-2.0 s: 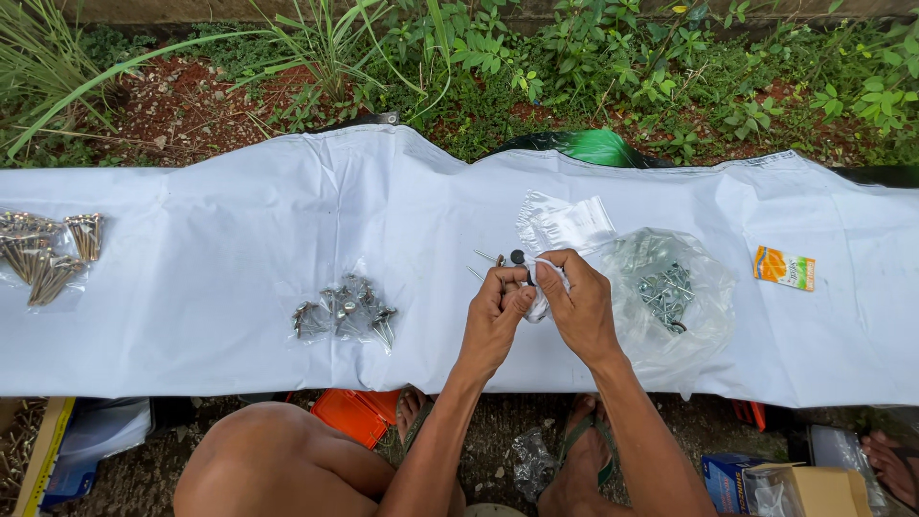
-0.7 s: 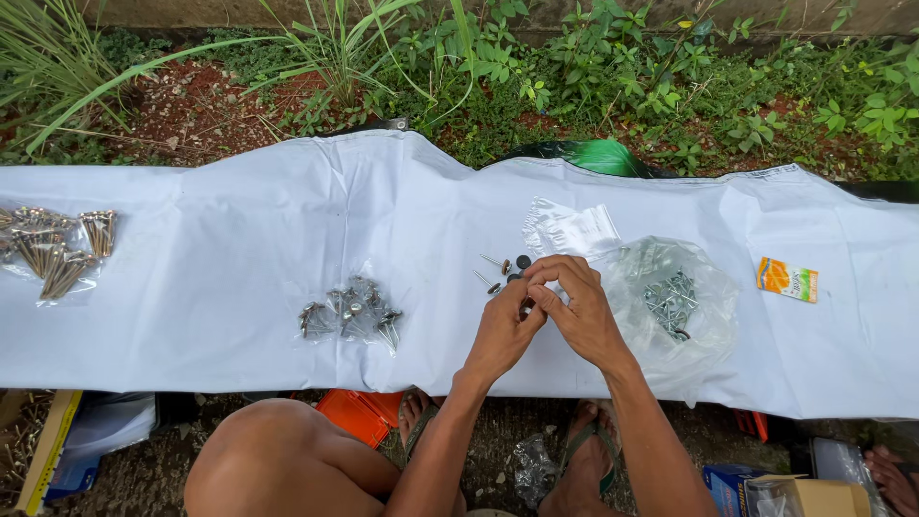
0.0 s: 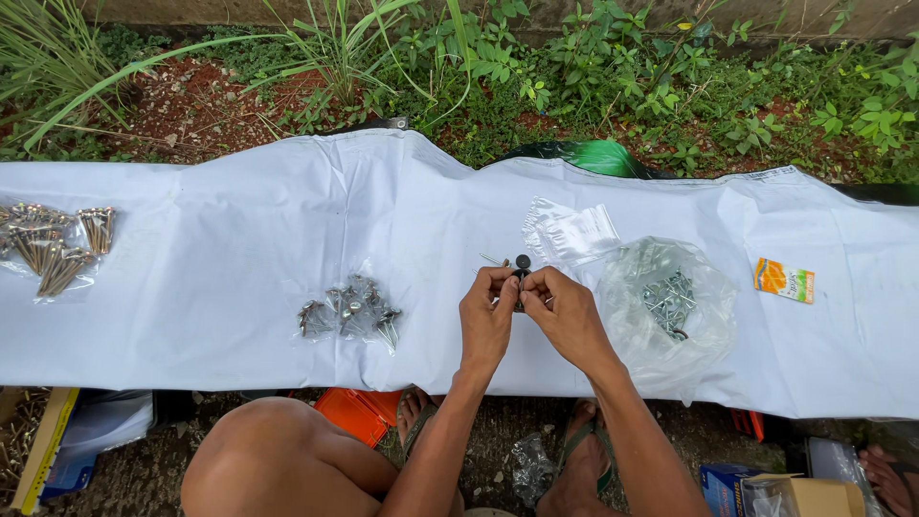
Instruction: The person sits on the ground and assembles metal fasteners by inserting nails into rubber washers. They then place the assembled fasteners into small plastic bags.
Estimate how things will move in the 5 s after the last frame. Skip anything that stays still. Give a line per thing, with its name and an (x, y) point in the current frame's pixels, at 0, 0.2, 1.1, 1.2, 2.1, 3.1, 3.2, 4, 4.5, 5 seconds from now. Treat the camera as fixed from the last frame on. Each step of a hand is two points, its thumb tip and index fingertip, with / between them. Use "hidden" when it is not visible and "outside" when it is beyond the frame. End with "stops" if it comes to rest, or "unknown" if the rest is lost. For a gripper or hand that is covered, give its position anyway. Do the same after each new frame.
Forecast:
small white wiping cloth: hidden hidden hidden hidden hidden (553, 290) (549, 293) (549, 293) (563, 296) (554, 269)
black rubber washer: (517, 274) (510, 270) (509, 271) (510, 273) (518, 269) (491, 286) stops
silver roofing nail: hidden (521, 286) (519, 280) (518, 282) (517, 284) (487, 284) (489, 285) (480, 279) stops
left hand: (511, 279)/(517, 276) (503, 274)/(509, 271) (510, 278)/(509, 270) (510, 283)/(513, 276) (508, 271)/(516, 267) (477, 284)/(477, 284) (479, 289)/(479, 290) (466, 277)/(470, 269) (523, 284)/(530, 280) (520, 280)/(517, 280)
right hand: (524, 293)/(525, 292) (528, 288)/(529, 293) (531, 288)/(528, 296) (530, 290)/(528, 299) (521, 294)/(522, 265) (546, 280)/(553, 271) (547, 285)/(550, 267) (541, 290)/(538, 281) (567, 258)/(559, 254) (557, 259)/(555, 262)

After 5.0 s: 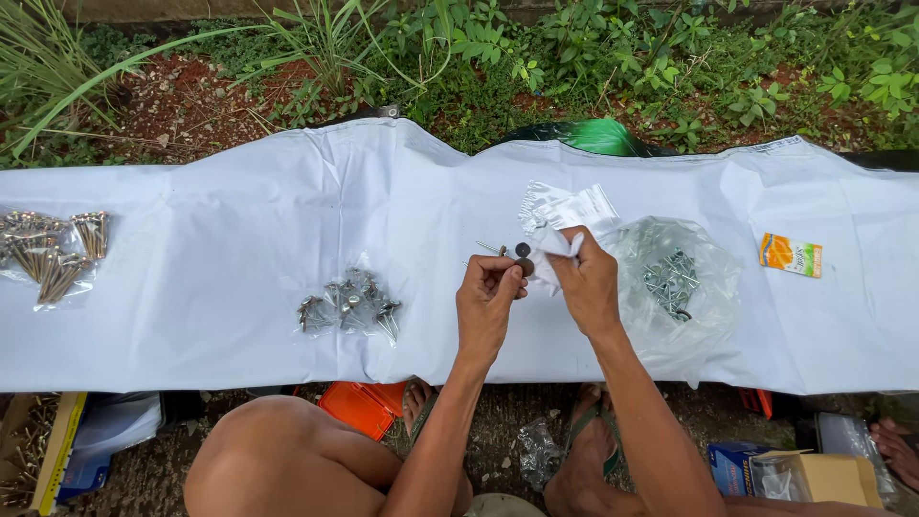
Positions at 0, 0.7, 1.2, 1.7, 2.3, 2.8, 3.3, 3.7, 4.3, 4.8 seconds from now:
small white wiping cloth: (550, 256) (544, 262) (548, 247) (554, 265) (576, 282) (576, 282) (576, 282) (576, 282) (550, 272) (546, 282)
silver roofing nail: hidden hidden hidden hidden hidden (702, 276) (582, 278) (527, 262) hidden hidden
left hand: (516, 269)/(513, 268) (510, 264)/(522, 259) (524, 268)/(527, 269) (516, 266)/(515, 266) (506, 262)/(509, 254) (508, 269)/(522, 269) (570, 296)/(566, 279) (519, 271)/(522, 268) (528, 271)/(537, 275) (542, 283)/(530, 280)
right hand: (553, 245)/(551, 248) (523, 273)/(531, 242) (562, 251)/(544, 249) (542, 251)/(547, 283) (704, 291)/(697, 273) (695, 277)/(689, 274) (602, 254)/(600, 261) (563, 293)/(579, 256) (540, 274)/(545, 269) (543, 265)/(542, 267)

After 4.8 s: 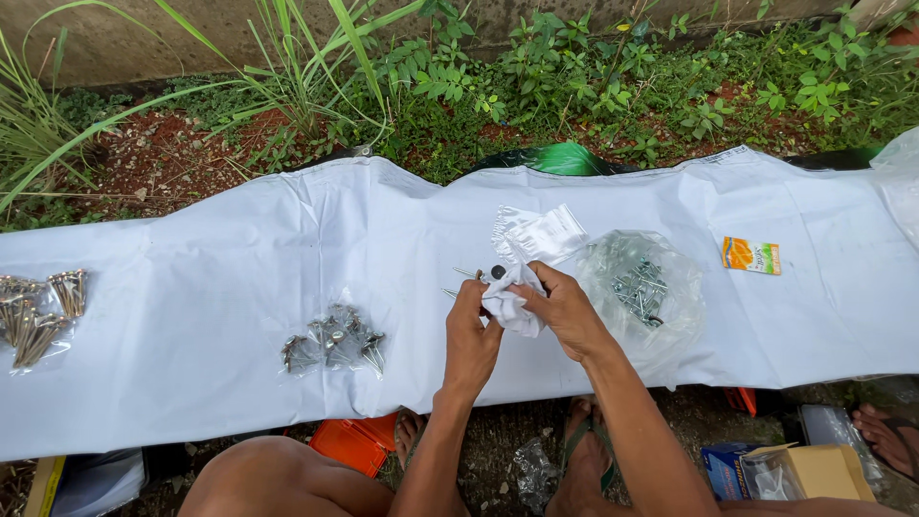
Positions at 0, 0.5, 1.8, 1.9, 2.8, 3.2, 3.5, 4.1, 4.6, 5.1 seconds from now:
small white wiping cloth: (513, 300) (496, 319) (516, 325) (514, 316) (511, 330) stops
silver roofing nail: hidden (485, 265) (480, 290) (478, 292) (478, 291) (494, 300) (495, 300) (488, 292) stops
left hand: (510, 301)/(499, 300) (484, 287)/(484, 287) (497, 289)/(498, 303) (496, 288)/(496, 297) (490, 289)/(495, 290) (484, 292)/(492, 283) (471, 286)/(466, 272) (479, 286)/(475, 279) stops
right hand: (511, 284)/(511, 287) (488, 305)/(494, 280) (508, 294)/(510, 289) (513, 280)/(515, 283) (540, 304)/(540, 291) (507, 293)/(506, 294) (506, 305)/(502, 301) (505, 304)/(501, 311) (506, 303)/(502, 310) (506, 296)/(497, 304)

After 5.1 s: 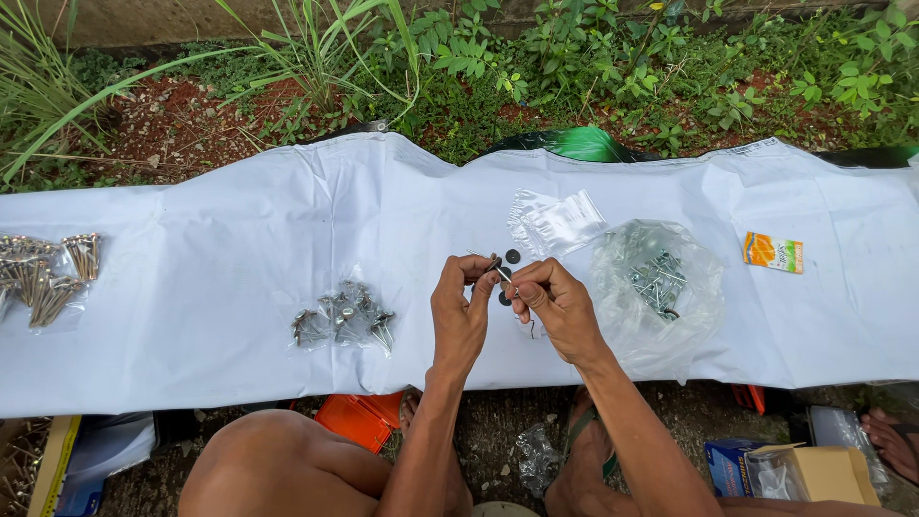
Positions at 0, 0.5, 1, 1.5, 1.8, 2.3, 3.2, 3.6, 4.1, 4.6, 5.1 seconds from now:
small white wiping cloth: (533, 322) (533, 322) (533, 322) (533, 322) (533, 322) (533, 322) (533, 322) (533, 322) (533, 322) (539, 307) (527, 293)
brownish rubber washer: (494, 264) (507, 270) (515, 267) (512, 275) (515, 284) (503, 270) (474, 298) stops
silver roofing nail: (504, 276) (513, 279) (515, 279) (515, 283) (516, 287) (494, 257) (459, 289) stops
black rubber washer: (513, 256) (513, 256) (513, 256) (513, 256) (513, 256) hidden hidden (514, 258) (520, 269) (506, 279) (507, 277)
left hand: (491, 271)/(490, 264) (503, 277)/(504, 269) (507, 272)/(508, 263) (533, 304)/(510, 269) (527, 294)/(513, 279) (499, 276)/(497, 272) (456, 291)/(453, 281) (467, 276)/(466, 270) (496, 284)/(494, 272) (505, 282)/(503, 286) (513, 282)/(521, 284)
right hand: (523, 281)/(514, 289) (526, 279)/(520, 287) (513, 296)/(514, 259) (517, 293)/(519, 267) (516, 288)/(521, 279) (500, 273)/(503, 269) (487, 294)/(488, 279) (519, 269)/(518, 258) (526, 269)/(528, 272) (543, 300)/(545, 288) (526, 275)/(526, 276)

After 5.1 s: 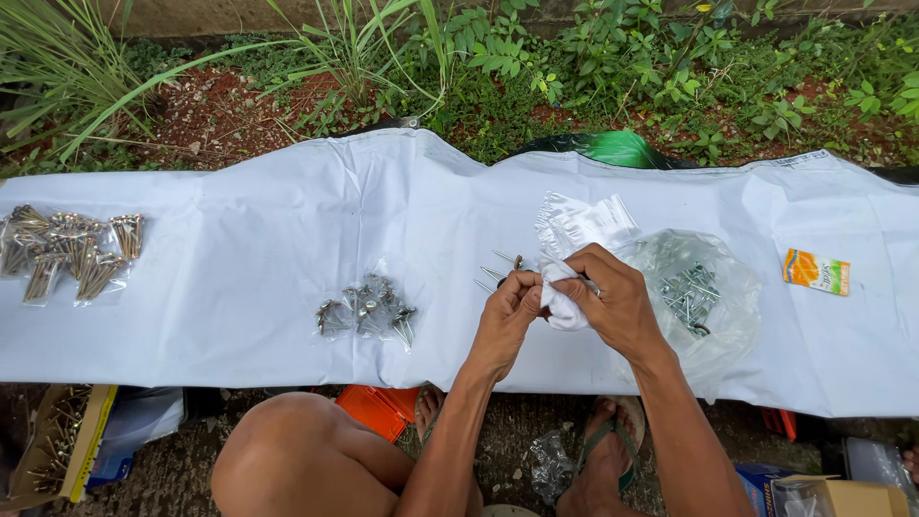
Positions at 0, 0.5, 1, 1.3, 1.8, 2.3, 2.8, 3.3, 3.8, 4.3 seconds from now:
small white wiping cloth: (564, 294) (548, 285) (557, 286) (563, 292) (562, 301) (759, 343) (711, 322) (652, 313) (596, 293) (573, 299)
silver roofing nail: hidden hidden hidden hidden hidden hidden hidden (596, 292) (562, 285) hidden
left hand: (541, 283)/(549, 285) (531, 281)/(533, 284) (529, 275)/(527, 271) (538, 280)/(543, 284) (532, 276)/(534, 280) (524, 270)/(532, 260) (537, 278)/(539, 273) (575, 305)/(580, 284) (561, 290)/(566, 280) (553, 287)/(555, 286)
right hand: (556, 276)/(555, 278) (540, 281)/(555, 286) (543, 279)/(543, 278) (561, 269)/(567, 287) (547, 270)/(563, 299) (728, 291)/(730, 300) (698, 282)/(695, 289) (621, 264)/(619, 273) (597, 259)/(591, 250) (563, 272)/(566, 263)

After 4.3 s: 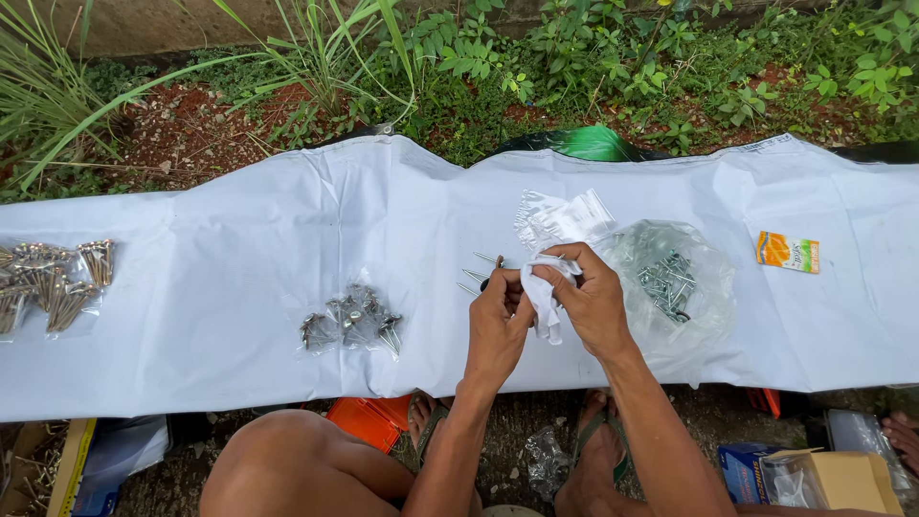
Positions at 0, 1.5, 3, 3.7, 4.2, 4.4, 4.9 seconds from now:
small white wiping cloth: (546, 294) (531, 294) (549, 300) (536, 303) (559, 304) (578, 298) (593, 271)
left hand: (531, 284)/(533, 283) (506, 274)/(507, 283) (529, 286)/(536, 309) (527, 281)/(512, 275) (538, 296)/(522, 299) (525, 288)/(510, 298) (513, 280)/(500, 291)
right hand: (540, 268)/(542, 259) (514, 287)/(514, 281) (531, 266)/(535, 260) (512, 296)/(521, 299) (534, 295)/(544, 296) (560, 282)/(565, 286) (582, 283)/(591, 253)

